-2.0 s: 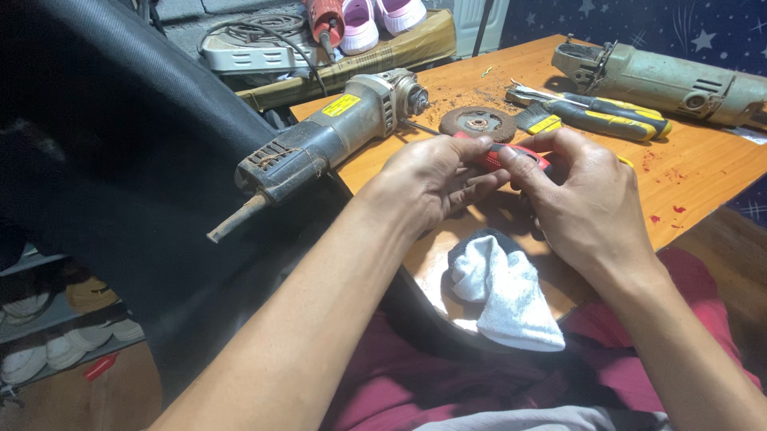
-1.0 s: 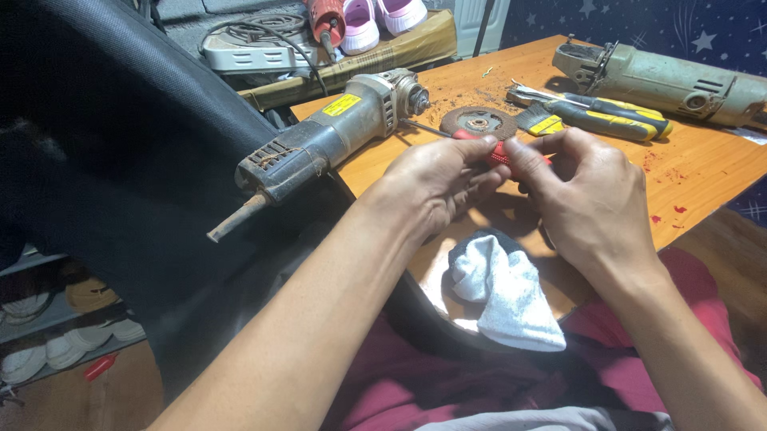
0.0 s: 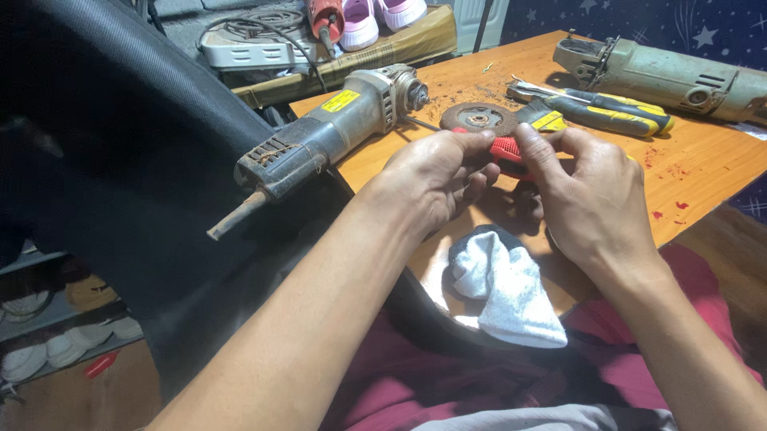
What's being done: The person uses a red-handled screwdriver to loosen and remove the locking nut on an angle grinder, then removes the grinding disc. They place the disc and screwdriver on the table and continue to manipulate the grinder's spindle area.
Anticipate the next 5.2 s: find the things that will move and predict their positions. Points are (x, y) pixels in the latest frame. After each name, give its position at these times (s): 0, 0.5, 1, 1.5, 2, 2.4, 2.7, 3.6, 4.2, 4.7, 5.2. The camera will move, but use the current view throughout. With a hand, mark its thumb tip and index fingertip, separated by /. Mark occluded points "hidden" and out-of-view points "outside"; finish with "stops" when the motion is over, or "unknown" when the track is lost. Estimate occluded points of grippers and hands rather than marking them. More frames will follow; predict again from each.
red-handled screwdriver: (502, 150) (498, 149) (498, 149) (499, 151) (496, 152) (496, 149) (496, 149) (499, 142) (497, 141) (494, 142) (488, 143)
left hand: (487, 135)/(492, 145) (486, 133)/(493, 146) (487, 141)/(495, 148) (492, 133)/(494, 143) (489, 137)/(490, 142) (477, 136)/(484, 143) (474, 136)/(486, 147) (478, 132)/(485, 140) (476, 124)/(482, 133) (475, 123)/(479, 133) (467, 126)/(479, 136)
right hand: (520, 134)/(525, 155) (512, 139)/(519, 142) (512, 147)/(519, 147) (512, 148)/(521, 151) (511, 148)/(522, 152) (513, 139)/(516, 148) (500, 158)/(517, 151) (500, 152)/(511, 155) (498, 155)/(520, 145) (496, 155)/(514, 143) (485, 159)/(508, 141)

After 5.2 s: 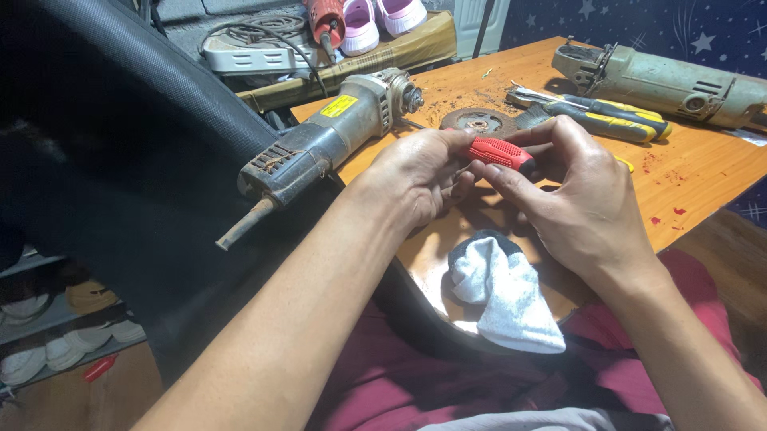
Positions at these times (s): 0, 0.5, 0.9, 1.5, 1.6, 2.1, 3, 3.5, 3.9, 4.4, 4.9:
red-handled screwdriver: (487, 150) (485, 156) (486, 156) (499, 140) (498, 149) (485, 154) (506, 163) (520, 168) stops
gray angle grinder with yellow label: (333, 131) (333, 131) (333, 131) (362, 111) (362, 109) (351, 121) (359, 122) stops
left hand: (465, 133)/(478, 143) (471, 138)/(479, 147) (463, 143)/(475, 151) (350, 152)/(330, 78) (342, 137)/(333, 74) (361, 153)/(340, 84) (371, 160)/(354, 85) (372, 158)/(353, 85) (372, 153)/(353, 81) (371, 152)/(351, 85) (370, 153)/(351, 88)
right hand: (483, 167)/(506, 149) (493, 163)/(505, 155) (498, 159)/(507, 155) (525, 153)/(542, 157) (519, 157)/(539, 162) (506, 166)/(533, 155) (426, 129)/(443, 129) (415, 123)/(449, 136) (411, 124)/(431, 135) (411, 123)/(427, 132) (411, 123)/(436, 134)

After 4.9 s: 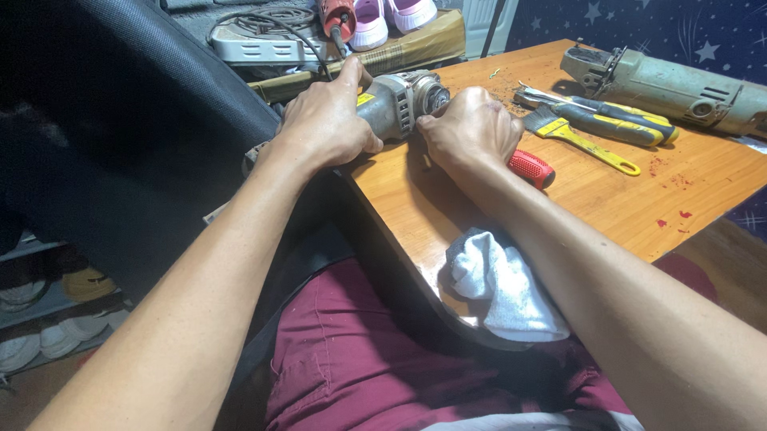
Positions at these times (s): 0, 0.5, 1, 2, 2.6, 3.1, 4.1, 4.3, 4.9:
right hand: (421, 119)/(446, 131) (420, 122)/(439, 132) (421, 114)/(433, 125) (422, 120)/(432, 122) (426, 127)/(432, 118) (449, 131)/(438, 118) (521, 119)/(525, 119) (574, 123)/(580, 119) (568, 165)/(575, 160)

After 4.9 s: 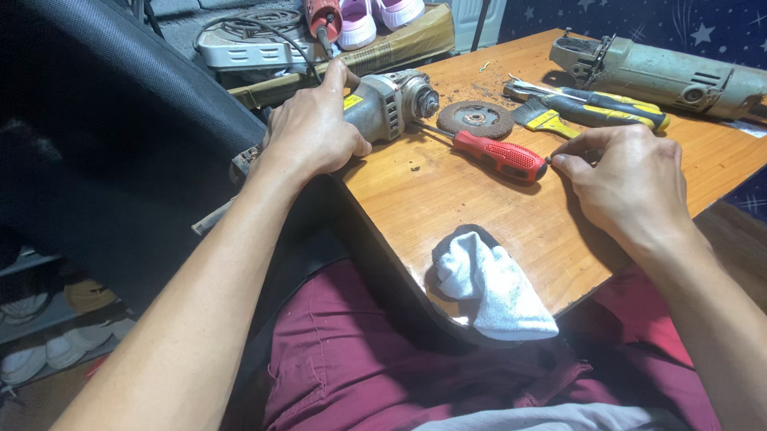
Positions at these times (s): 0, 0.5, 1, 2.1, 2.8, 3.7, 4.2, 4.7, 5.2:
red-handled screwdriver: (491, 152) (492, 152) (457, 156) (414, 171) (414, 171) (414, 171) (415, 153) (484, 146) (495, 153)
small dark screw: hidden hidden hidden (513, 162) hidden hidden (570, 155) hidden hidden
left hand: (369, 151)/(348, 78) (368, 151)/(349, 80) (368, 152)/(349, 79) (368, 151)/(348, 79) (367, 150)/(347, 79) (369, 151)/(348, 80) (368, 151)/(346, 77) (378, 150)/(352, 72) (386, 139)/(362, 76)
right hand: (559, 158)/(566, 152) (518, 161)/(538, 154) (467, 189)/(494, 169) (510, 170)/(520, 154) (513, 153)/(520, 151) (483, 145)/(488, 143) (395, 211)/(407, 180) (501, 147)/(515, 145) (530, 138)/(529, 170)

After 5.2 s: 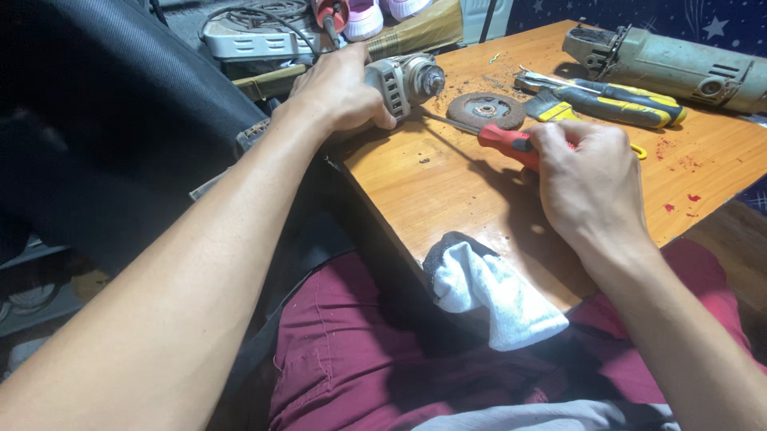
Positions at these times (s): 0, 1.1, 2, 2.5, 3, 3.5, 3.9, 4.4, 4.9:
red-handled screwdriver: (501, 140) (507, 129) (514, 128) (502, 133) (502, 136) (492, 127) (487, 131) stops
left hand: (389, 125)/(365, 60) (383, 126)/(367, 68) (383, 129)/(370, 70) (381, 133)/(367, 64) (369, 129)/(356, 58) stops
right hand: (538, 123)/(536, 156) (529, 116)/(523, 120) (544, 111)/(531, 126) (526, 120)/(522, 134) (517, 142)/(494, 126) (501, 136)/(482, 118) (490, 134)/(472, 122) (484, 136)/(465, 113) (485, 129)/(468, 119)

